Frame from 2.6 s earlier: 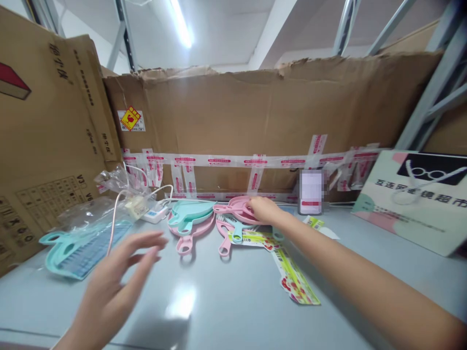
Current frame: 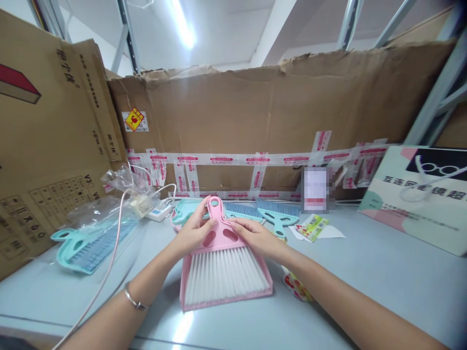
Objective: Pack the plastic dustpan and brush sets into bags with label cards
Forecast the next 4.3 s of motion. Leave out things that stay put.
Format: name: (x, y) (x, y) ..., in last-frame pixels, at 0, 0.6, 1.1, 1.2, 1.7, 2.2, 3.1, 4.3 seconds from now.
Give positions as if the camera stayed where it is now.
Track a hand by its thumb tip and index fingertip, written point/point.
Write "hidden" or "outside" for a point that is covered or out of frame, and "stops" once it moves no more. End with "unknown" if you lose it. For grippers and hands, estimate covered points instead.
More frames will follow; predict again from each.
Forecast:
pink dustpan and brush set: (224, 261) (225, 258) (228, 255) (229, 255) (225, 249) (225, 249) (225, 249) (228, 223)
green and yellow label card: (271, 242) (271, 242) (271, 242) (271, 242) (271, 242) (271, 243) (272, 220) (249, 229)
left hand: (219, 217)/(215, 198) (222, 220)/(216, 235) unknown
right hand: (229, 224)/(223, 228) (231, 225)/(221, 220) (259, 201)/(253, 203) (275, 201)/(271, 206) (292, 274)/(291, 251) (291, 272)/(287, 259) (273, 224)/(283, 232) (247, 228)/(262, 241)

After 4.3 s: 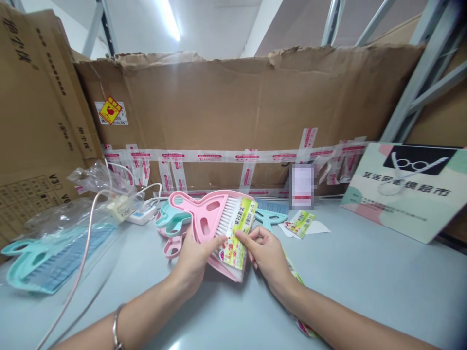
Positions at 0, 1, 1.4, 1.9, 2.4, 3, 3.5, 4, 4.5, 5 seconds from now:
pink dustpan and brush set: (215, 226) (238, 225) (250, 216) (251, 216) (239, 245) (234, 233) (243, 215) (235, 220) (233, 228) (232, 220)
green and yellow label card: (238, 233) (255, 233) (275, 221) (276, 220) (267, 240) (258, 237) (268, 227) (252, 235) (243, 234) (239, 228)
clear plastic bag: (97, 180) (92, 176) (166, 196) (194, 223) (199, 193) (221, 207) (236, 196) (231, 201) (232, 220) (235, 221)
left hand: (228, 233)/(216, 216) (126, 197)/(140, 188) (132, 209)/(148, 208) (176, 243)/(178, 235) (192, 218)/(191, 224) (213, 238)/(218, 242) (209, 216)/(195, 203) (235, 237)/(217, 216) (223, 232)/(219, 226) (225, 231)/(221, 218)
right hand: (236, 230)/(251, 243) (249, 228)/(245, 227) (265, 217)/(262, 214) (266, 219)/(264, 213) (255, 234)/(248, 230) (250, 234)/(245, 230) (260, 226)/(256, 219) unknown

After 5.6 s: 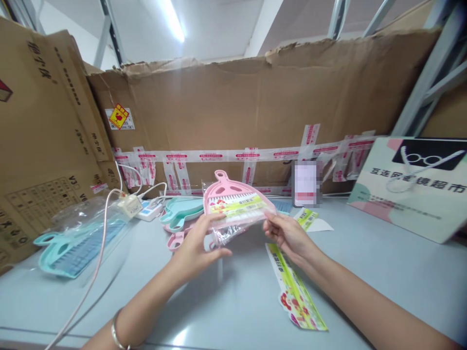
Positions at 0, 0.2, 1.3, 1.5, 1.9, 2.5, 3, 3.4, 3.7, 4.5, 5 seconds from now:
pink dustpan and brush set: (233, 202) (225, 202) (232, 205) (231, 204) (236, 209) (383, 243) (371, 239) stops
green and yellow label card: (237, 207) (227, 207) (233, 220) (233, 219) (239, 220) (391, 248) (377, 247) (374, 246) stops
clear plastic bag: (232, 207) (225, 204) (232, 208) (231, 207) (235, 212) (387, 246) (375, 243) stops
teal dustpan: (182, 209) (182, 209) (182, 209) (182, 209) (182, 209) (182, 209) (182, 209) (192, 209) (197, 204) (219, 225) (217, 228)
teal brush with blue bristles: (281, 206) (281, 206) (281, 206) (281, 206) (281, 206) (281, 206) (281, 206) (281, 206) (281, 206) (281, 206) (263, 211)
left hand: (227, 248)/(223, 214) (212, 224)/(214, 217) (215, 220)/(209, 206) (210, 219)/(206, 205) (213, 221)/(210, 208) (215, 233)/(228, 230) (207, 216)/(211, 220) (196, 208)/(191, 211) (188, 204)/(192, 209) (205, 202)/(209, 202) (206, 204)/(207, 209)
right hand: (261, 212)/(265, 222) (259, 215)/(255, 205) (259, 218)/(268, 200) (263, 216)/(267, 200) (268, 211)/(265, 200) (418, 241)/(413, 236) (402, 234)/(416, 231) (369, 217)/(373, 210) (293, 190)/(292, 185) (253, 221)/(245, 220) (275, 222)/(263, 213)

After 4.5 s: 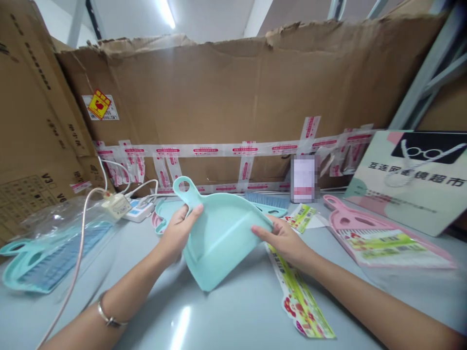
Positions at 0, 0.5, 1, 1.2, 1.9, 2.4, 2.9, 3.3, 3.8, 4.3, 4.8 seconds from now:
teal dustpan: (220, 233) (217, 234) (219, 232) (214, 230) (239, 249) (246, 252) (251, 261) (251, 261) (244, 254) (224, 225) (217, 216)
teal brush with blue bristles: (268, 203) (262, 209) (291, 217) (236, 247) (239, 244) (245, 247) (249, 254) (249, 255) (243, 248) (223, 221) (215, 212)
left hand: (201, 202)/(205, 200) (202, 204)/(203, 208) (204, 206)/(210, 208) (210, 210)/(219, 209) (228, 227)/(229, 211) (230, 230)/(234, 218) (234, 234)/(238, 223) (233, 234)/(236, 222) (228, 228)/(230, 220) (204, 205)/(208, 204) (196, 199)/(199, 200)
right hand: (255, 222)/(245, 220) (275, 219)/(262, 211) (291, 188)/(285, 190) (247, 223)/(243, 220) (246, 214)/(244, 206) (247, 216)/(237, 212) (240, 219)/(240, 221) (239, 218)/(240, 221) (246, 232)/(238, 214) (270, 227)/(263, 217) (279, 262)/(279, 248)

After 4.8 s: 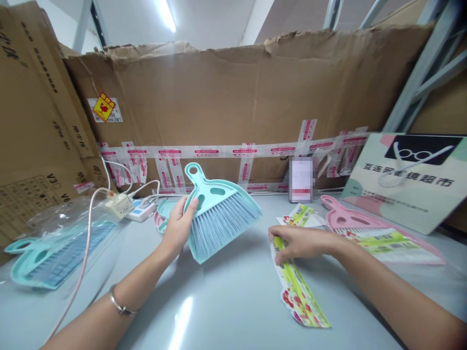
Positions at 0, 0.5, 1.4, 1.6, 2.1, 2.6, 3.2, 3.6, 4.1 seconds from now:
green and yellow label card: (296, 284) (238, 238) (243, 226) (246, 226) (255, 221) (283, 202) (251, 239) (241, 244) (256, 216)
teal dustpan: (218, 214) (230, 220) (245, 218) (248, 219) (252, 214) (274, 200) (245, 238) (240, 243) (255, 213)
teal brush with blue bristles: (217, 211) (227, 215) (242, 215) (245, 216) (249, 211) (271, 197) (242, 235) (240, 240) (253, 210)
clear plastic bag: hidden hidden hidden hidden (92, 166) (185, 206) (208, 198) (205, 215) (234, 192)
left hand: (198, 198)/(201, 199) (212, 207)/(214, 206) (203, 206)/(199, 192) (85, 172)/(76, 167) (63, 177)/(69, 178) (183, 208)/(187, 207) (204, 215)/(206, 217) (217, 228)/(228, 225) (208, 210)/(196, 195)
right hand: (278, 258)/(277, 246) (247, 220)/(256, 222) (252, 214)/(250, 202) (255, 213)/(253, 200) (260, 208)/(258, 198) (279, 196)/(279, 187) (255, 222)/(250, 217) (249, 226)/(243, 217) (263, 212)/(262, 203)

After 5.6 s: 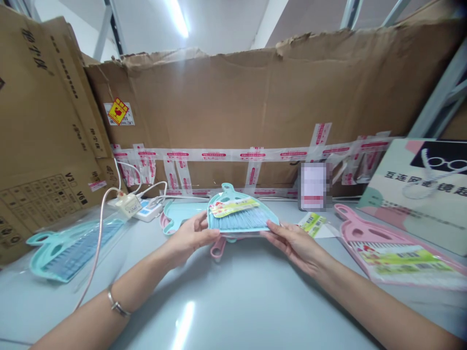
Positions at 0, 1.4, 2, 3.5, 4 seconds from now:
green and yellow label card: (234, 206) (237, 205) (237, 210) hidden (407, 251)
teal dustpan: (239, 212) (241, 206) (239, 204) hidden (407, 248)
teal brush with blue bristles: (238, 210) (240, 203) (239, 201) hidden (403, 243)
clear plastic bag: (238, 209) (241, 208) (239, 207) hidden (413, 254)
teal dustpan: (181, 214) (181, 214) (181, 214) (186, 211) (210, 212)
left hand: (223, 233)/(226, 217) (219, 229)/(213, 221) (215, 221)/(211, 222) (194, 219)/(195, 214) (189, 213)/(200, 215)
right hand: (263, 222)/(268, 224) (267, 235)/(267, 214) (263, 227)/(263, 201) unknown

